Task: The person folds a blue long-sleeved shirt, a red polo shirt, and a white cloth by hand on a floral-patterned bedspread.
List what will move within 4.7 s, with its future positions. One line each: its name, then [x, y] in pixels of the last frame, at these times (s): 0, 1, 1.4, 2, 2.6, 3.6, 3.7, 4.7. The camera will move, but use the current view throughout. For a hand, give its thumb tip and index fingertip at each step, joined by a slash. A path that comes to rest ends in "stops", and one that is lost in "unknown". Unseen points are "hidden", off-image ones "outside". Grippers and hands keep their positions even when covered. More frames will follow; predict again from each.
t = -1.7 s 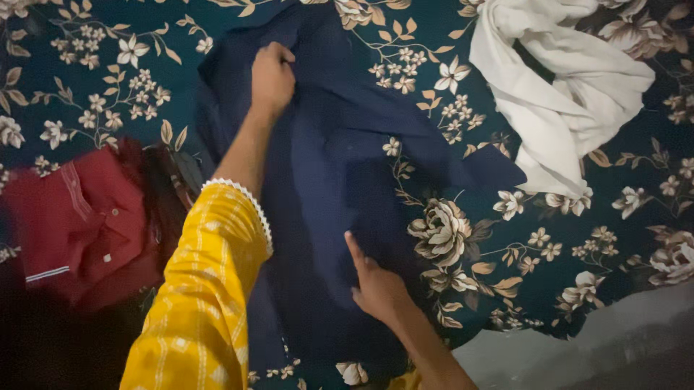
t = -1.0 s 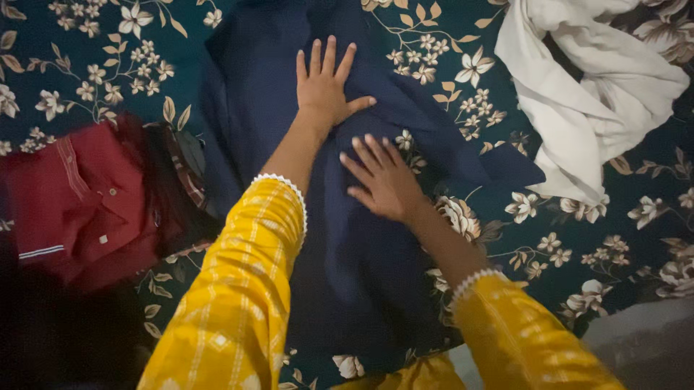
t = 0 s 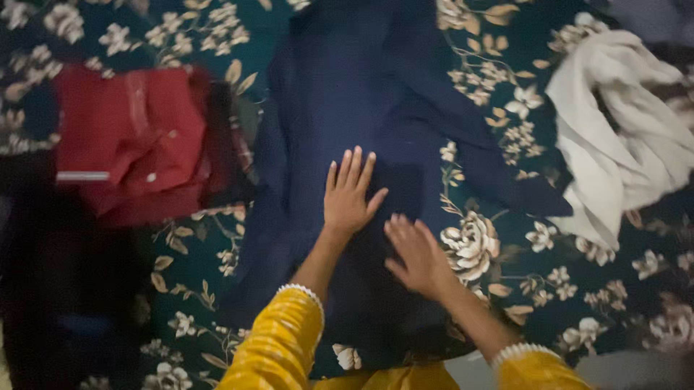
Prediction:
navy blue long-sleeved shirt: [352, 163] [385, 166] [386, 163] [406, 145] [414, 140] [428, 133] [434, 139] [434, 130]
left hand: [385, 189]/[371, 154] [352, 237]/[327, 239] [321, 237]/[301, 237] [372, 229]/[340, 219] [371, 247]/[366, 234] [420, 214]/[417, 210] [418, 178]/[415, 163] [445, 237]/[429, 176]
right hand: [387, 262]/[390, 223] [315, 95]/[298, 96] [335, 74]/[330, 76] [352, 83]/[373, 54] [374, 64]/[386, 60] [405, 66]/[403, 41] [391, 110]/[380, 89] [364, 77]/[367, 23]

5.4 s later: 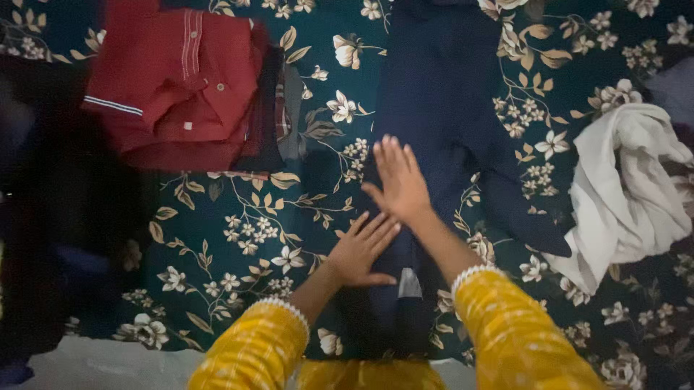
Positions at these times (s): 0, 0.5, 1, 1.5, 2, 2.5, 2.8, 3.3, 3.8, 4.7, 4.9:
navy blue long-sleeved shirt: [428, 163] [405, 201] [396, 203] [396, 200] [399, 198] [395, 181] [395, 180] [404, 185] [416, 177] [413, 174] [420, 175]
left hand: [395, 282]/[396, 225] [357, 325]/[347, 287] [321, 328]/[324, 315] [319, 369]/[317, 366] [354, 287]/[371, 232] [333, 288]/[366, 223] [342, 298]/[367, 224] [348, 302]/[372, 225] [407, 205]/[412, 178] [425, 145]/[424, 144] [422, 135]/[415, 132]
right hand: [364, 185]/[380, 142] [340, 271]/[351, 233] [346, 333]/[339, 298] [346, 342]/[333, 318] [369, 271]/[378, 231] [365, 250]/[372, 224] [367, 261]/[378, 223] [479, 171]/[485, 160] [434, 204]/[459, 178] [483, 184]/[450, 165] [493, 137]/[476, 132]

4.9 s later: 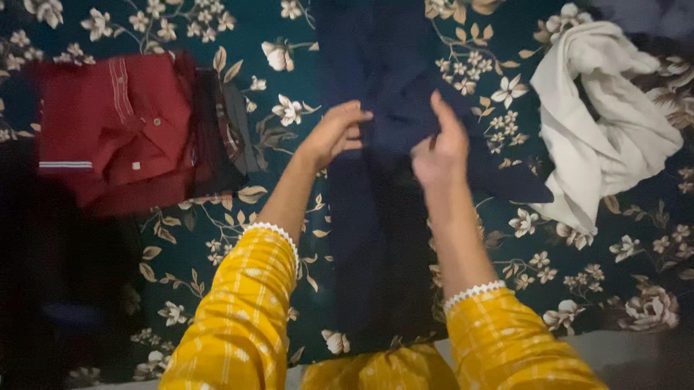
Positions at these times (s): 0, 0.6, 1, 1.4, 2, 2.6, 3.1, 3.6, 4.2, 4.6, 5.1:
navy blue long-sleeved shirt: [382, 152] [387, 145] [389, 141] [388, 141] [388, 147] [381, 153] [382, 158] [381, 156] [373, 150] [370, 153] [366, 158]
left hand: [371, 111]/[367, 111] [384, 80]/[362, 34] [355, 40]/[350, 53] [361, 46]/outside [362, 53]/[324, 3] [352, 110]/[337, 86] [344, 97]/[335, 88] [337, 69]/[322, 63] [360, 38]/[340, 37] [318, 12]/[305, 8] [357, 116]/[344, 89]
right hand: [439, 92]/[426, 93] [362, 223]/[380, 221] [362, 240]/[374, 214] [364, 244]/[382, 202] [354, 280]/[365, 235] [374, 291]/[365, 284] [343, 293]/[343, 256] [351, 269]/[346, 248] [359, 200]/[358, 186] [341, 155]/[338, 90] [351, 146]/[349, 113]

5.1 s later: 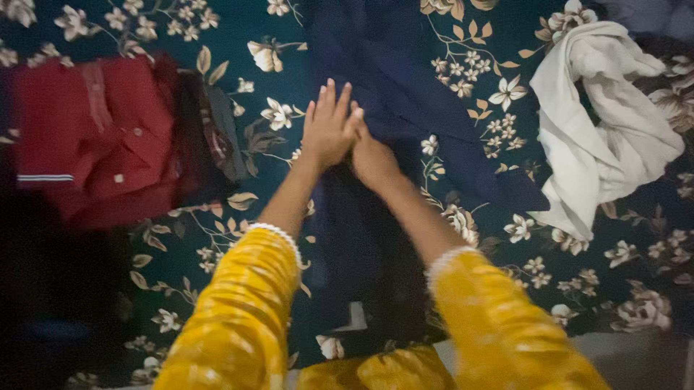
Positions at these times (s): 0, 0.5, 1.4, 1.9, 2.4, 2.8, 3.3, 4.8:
left hand: [360, 115]/[347, 86] [374, 132]/[352, 85] [351, 139]/[348, 84] [393, 143]/[389, 108] [393, 81]/[421, 115] [351, 58]/[363, 80] [366, 69]/[391, 61] [396, 133]/[402, 90]
right hand: [356, 145]/[353, 111] [428, 91]/[445, 88] outside unknown

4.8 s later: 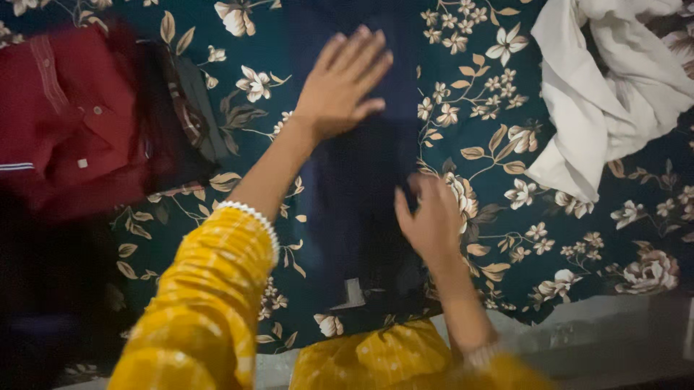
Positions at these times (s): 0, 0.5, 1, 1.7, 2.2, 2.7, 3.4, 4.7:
navy blue long-sleeved shirt: [360, 139] [357, 125] [362, 135] [347, 163] [350, 160] [344, 156] [351, 154] [358, 110]
left hand: [379, 101]/[383, 51] [361, 163]/[369, 124] [327, 270]/[370, 210] [342, 267]/[347, 237] [374, 309]/[353, 285] [378, 319]/[370, 310] [319, 311]/[360, 264] [337, 178]/[334, 195]
right hand: [396, 192]/[410, 181] [366, 189]/[353, 154] [406, 290]/[368, 237] [368, 315]/[353, 271] [386, 289]/[376, 268] [373, 317]/[362, 292] [413, 310]/[353, 284] [393, 164]/[408, 170]

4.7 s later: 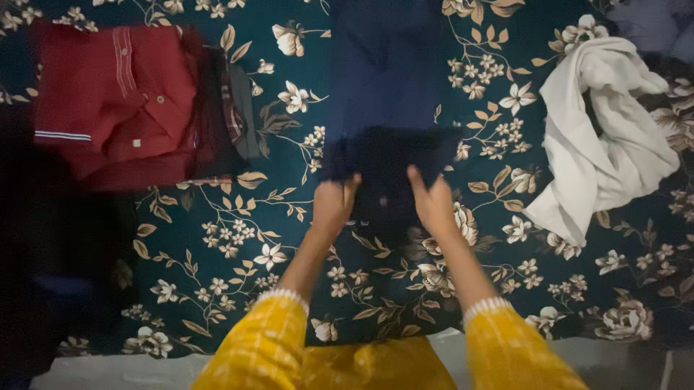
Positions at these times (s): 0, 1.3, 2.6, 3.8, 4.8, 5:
navy blue long-sleeved shirt: [385, 114] [381, 93] [383, 91] [381, 101] [383, 108] [381, 111]
left hand: [356, 174]/[349, 190] [335, 117]/[359, 103] [320, 147]/[353, 107] [338, 91]/[331, 105] [385, 103]/[387, 63] [385, 109]/[387, 63]
right hand: [410, 169]/[421, 178] [411, 143]/[426, 140] [429, 155]/[398, 112] [421, 100]/[428, 119] [387, 106]/[398, 59] [385, 110]/[396, 59]

